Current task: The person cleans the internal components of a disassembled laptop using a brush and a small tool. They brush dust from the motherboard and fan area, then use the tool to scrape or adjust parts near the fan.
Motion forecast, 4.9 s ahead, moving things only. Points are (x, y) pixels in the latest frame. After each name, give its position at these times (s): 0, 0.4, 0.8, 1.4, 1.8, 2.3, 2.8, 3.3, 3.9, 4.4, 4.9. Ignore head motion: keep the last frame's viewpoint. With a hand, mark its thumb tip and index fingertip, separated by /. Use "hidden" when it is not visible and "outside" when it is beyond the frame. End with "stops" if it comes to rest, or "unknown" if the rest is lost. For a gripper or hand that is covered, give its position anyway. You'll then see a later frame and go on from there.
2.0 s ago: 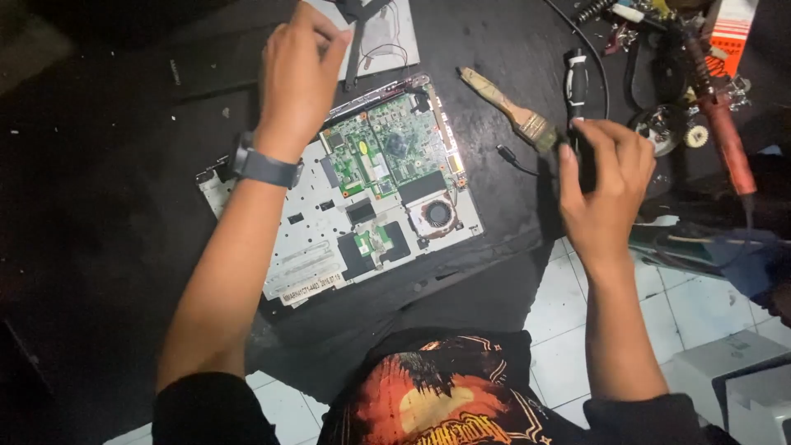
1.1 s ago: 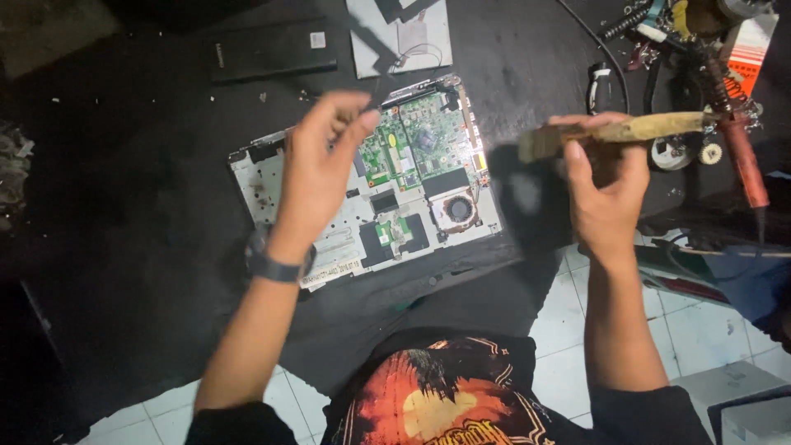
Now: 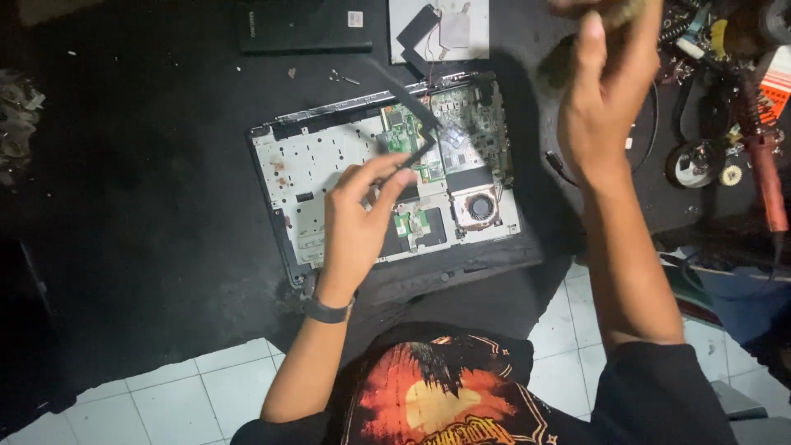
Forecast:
wooden-handled paintbrush: (608, 7) (405, 28) (443, 31) (511, 38) (524, 162) (468, 227) (495, 201) (497, 188) (460, 238) (538, 134) (404, 219)
slim black L-shaped laptop speaker: (418, 114) (344, 71) (316, 85) (113, 185) (373, 176) (415, 172) (406, 174) (403, 175) (403, 169) (360, 172) (344, 184)
wide black L-shaped laptop speaker: (415, 32) (415, 32) (421, 31) (434, 29) (456, 166) stops
left hand: (406, 178)/(407, 157) (362, 140)/(364, 123) (335, 137)/(331, 110) (223, 208)/(200, 186) (378, 224)/(382, 198) (407, 228)/(410, 209) (399, 227)/(402, 206) (399, 227)/(399, 207) (397, 227)/(400, 204) (374, 222)/(377, 202) (374, 224)/(375, 226)
right hand: (583, 17)/(568, 11) (428, 39)/(414, 13) unknown

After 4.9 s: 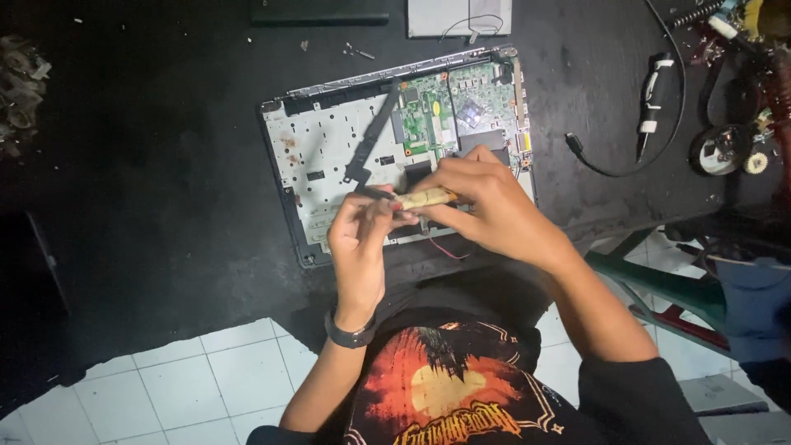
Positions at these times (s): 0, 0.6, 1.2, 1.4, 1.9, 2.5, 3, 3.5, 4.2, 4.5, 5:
wooden-handled paintbrush: (423, 199) (525, 197) (472, 194) (477, 187) (485, 226) (455, 244) (486, 244) (503, 213) (458, 208) (460, 223) (532, 179)
slim black L-shaped laptop speaker: (360, 163) (391, 179) (370, 219) (375, 213) (381, 182) (400, 198) (376, 200) (381, 199) (384, 189) (375, 190) (398, 177)
left hand: (389, 205)/(390, 208) (388, 205)/(381, 199) (403, 206)/(393, 201) (399, 208)/(385, 209) (392, 200)/(375, 204) (396, 199)/(388, 191) (365, 187)/(359, 187) (370, 191)/(361, 192) (381, 197)/(375, 198) (378, 194)/(374, 201) (382, 192)/(376, 192)
right hand: (415, 209)/(414, 198) (467, 196)/(463, 176) (438, 187)/(435, 179) (444, 182)/(431, 171) (428, 215)/(430, 193) (420, 230)/(424, 200) (433, 231)/(442, 202) (452, 193)/(461, 170) (412, 194)/(415, 183) (412, 207)/(413, 195) (483, 164)/(466, 163)

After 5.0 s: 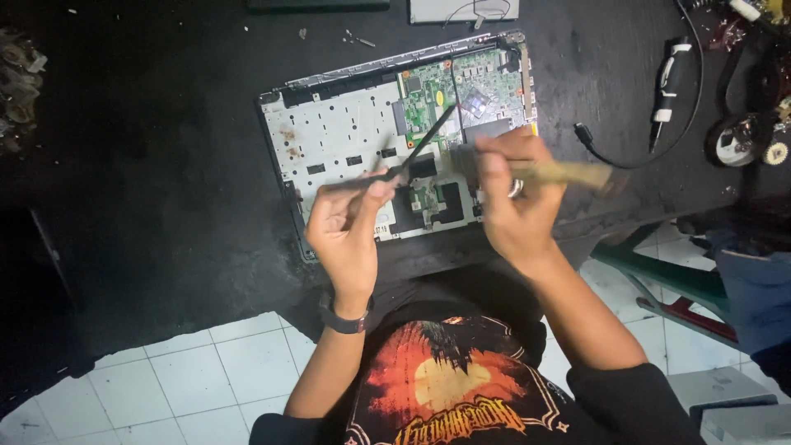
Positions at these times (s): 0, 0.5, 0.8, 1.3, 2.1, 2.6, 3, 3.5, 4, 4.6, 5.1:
wooden-handled paintbrush: (538, 171) (520, 130) (535, 129) (535, 161) (518, 169) (492, 195) (531, 171) (504, 136) (520, 149) (508, 160) (494, 167)
slim black L-shaped laptop speaker: (398, 169) (422, 168) (423, 163) (397, 159) (400, 168) (372, 153) (369, 155) (364, 159) (362, 144) (380, 140) (380, 140)
wide black L-shaped laptop speaker: (484, 130) (484, 130) (484, 130) (484, 130) (484, 130) (484, 130) (484, 130) (480, 135) (487, 129) (431, 141) (417, 140)
left hand: (381, 184)/(375, 185) (418, 214)/(422, 222) (406, 215)/(398, 181) (405, 204)/(404, 189) (417, 212)/(409, 209) (392, 196)/(391, 196) (387, 199)/(389, 194) (358, 205)/(338, 171) (352, 190)/(347, 163) (422, 182)/(427, 181) (413, 177)/(419, 177)
right hand: (486, 155)/(469, 154) (467, 144)/(471, 148) (494, 132)/(491, 139) (514, 165)/(488, 159) (464, 162)/(469, 156) (456, 192)/(454, 189) (501, 177)/(501, 183) (517, 153)/(509, 114) (529, 146)/(523, 111) (500, 156)/(491, 134) (454, 153)/(458, 142)

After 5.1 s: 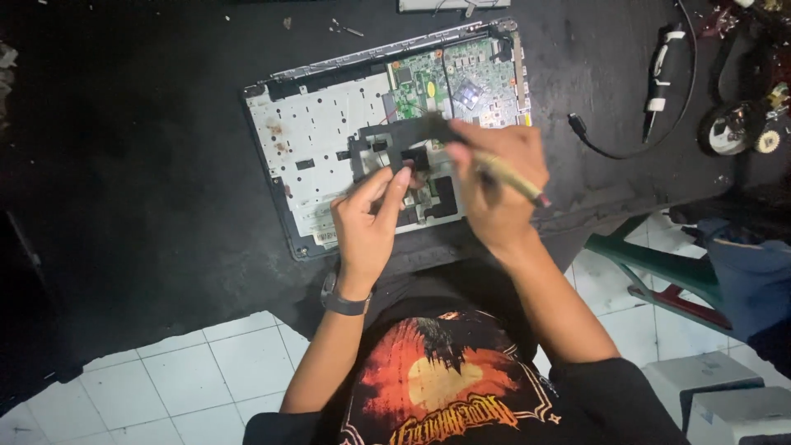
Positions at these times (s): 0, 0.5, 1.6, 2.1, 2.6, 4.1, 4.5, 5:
wooden-handled paintbrush: (487, 161) (442, 178) (477, 133) (419, 153) (469, 137) (516, 122) (509, 143) (508, 140)
wide black L-shaped laptop speaker: (408, 133) (404, 130) (348, 148) (337, 160) (349, 181) (373, 167) (407, 186) (412, 164)
left hand: (405, 172)/(410, 172) (403, 174)/(410, 174) (387, 168)/(384, 153) (365, 178)/(363, 162) (361, 187)/(354, 182) (365, 185)/(369, 191) (386, 200)/(396, 197) (392, 189)/(399, 196)
right hand: (446, 146)/(450, 135) (462, 125)/(463, 125) (465, 144)/(444, 142) (399, 174)/(396, 161) (458, 146)/(438, 140) (494, 125)/(476, 103) (443, 148)/(478, 144) (449, 116)/(491, 129)

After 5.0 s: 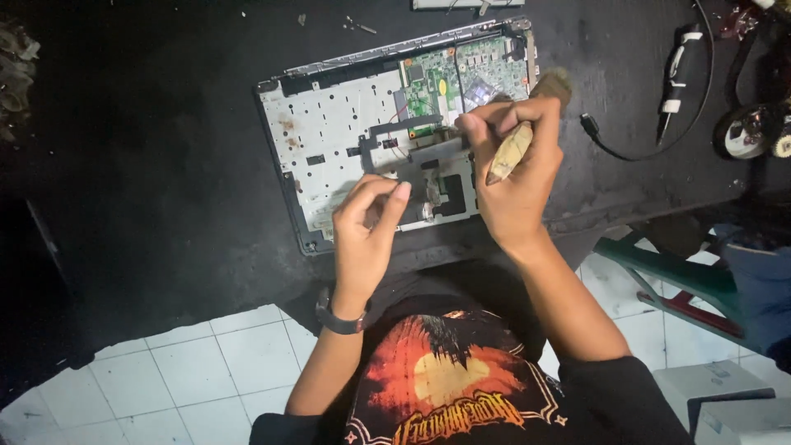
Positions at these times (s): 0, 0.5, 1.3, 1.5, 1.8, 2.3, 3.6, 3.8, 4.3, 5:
wooden-handled paintbrush: (519, 138) (489, 204) (494, 185) (496, 184) (492, 181) (470, 186) (534, 67) (536, 73) (532, 73) (500, 60)
wide black L-shaped laptop speaker: (423, 161) (416, 161) (407, 157) (401, 155) (405, 159) (410, 154) (375, 159) stops
left hand: (401, 186)/(408, 193) (404, 183)/(404, 190) (397, 182)/(399, 192) (394, 183)/(398, 193) (399, 182)/(403, 192) (398, 182)/(401, 190) (361, 185)/(361, 187) stops
right hand: (459, 114)/(502, 127) (497, 242)/(439, 188) (482, 182)/(435, 171) (476, 176)/(437, 174) (479, 166)/(442, 155) (468, 167)/(430, 164) (511, 70)/(504, 72) (511, 76)/(506, 79) (513, 75)/(517, 92) (480, 64)/(485, 77)

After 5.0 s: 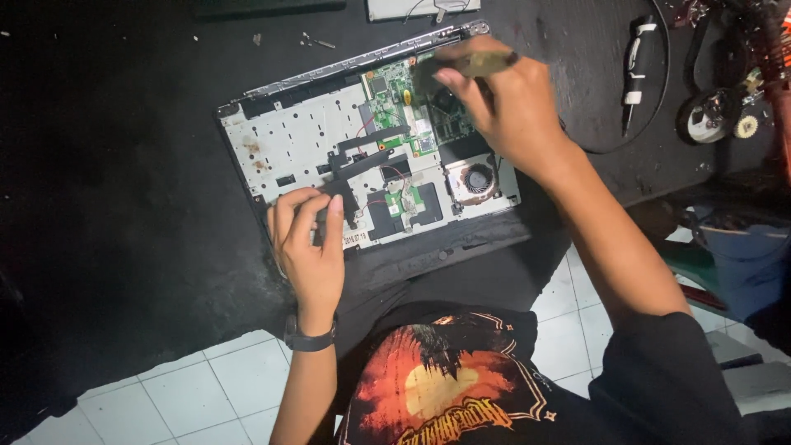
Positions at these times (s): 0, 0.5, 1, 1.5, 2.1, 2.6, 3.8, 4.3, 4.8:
wooden-handled paintbrush: (463, 67) (408, 65) (470, 55) (523, 81) (547, 95) (487, 94) (416, 97) (398, 73) (410, 66)
slim black L-shaped laptop speaker: (346, 147) (346, 147) (346, 147) (346, 147) (346, 147) (345, 151) (338, 222) stops
wide black L-shaped laptop speaker: (349, 174) (349, 176) (362, 182) (365, 175) (354, 169) (363, 161) (315, 166) stops
left hand: (338, 202)/(336, 201) (339, 203)/(338, 202) (351, 205)/(351, 206) (352, 205)/(352, 206) (347, 202)/(338, 183) (361, 172)/(340, 146) (322, 193)/(303, 182) stops
right hand: (444, 73)/(450, 84) (384, 75)/(401, 72) (448, 64)/(465, 62) (507, 82)/(523, 88) (527, 98)/(551, 112) (461, 100)/(493, 101) (392, 108)/(413, 105) (363, 93)/(403, 90) (372, 79)/(410, 80)

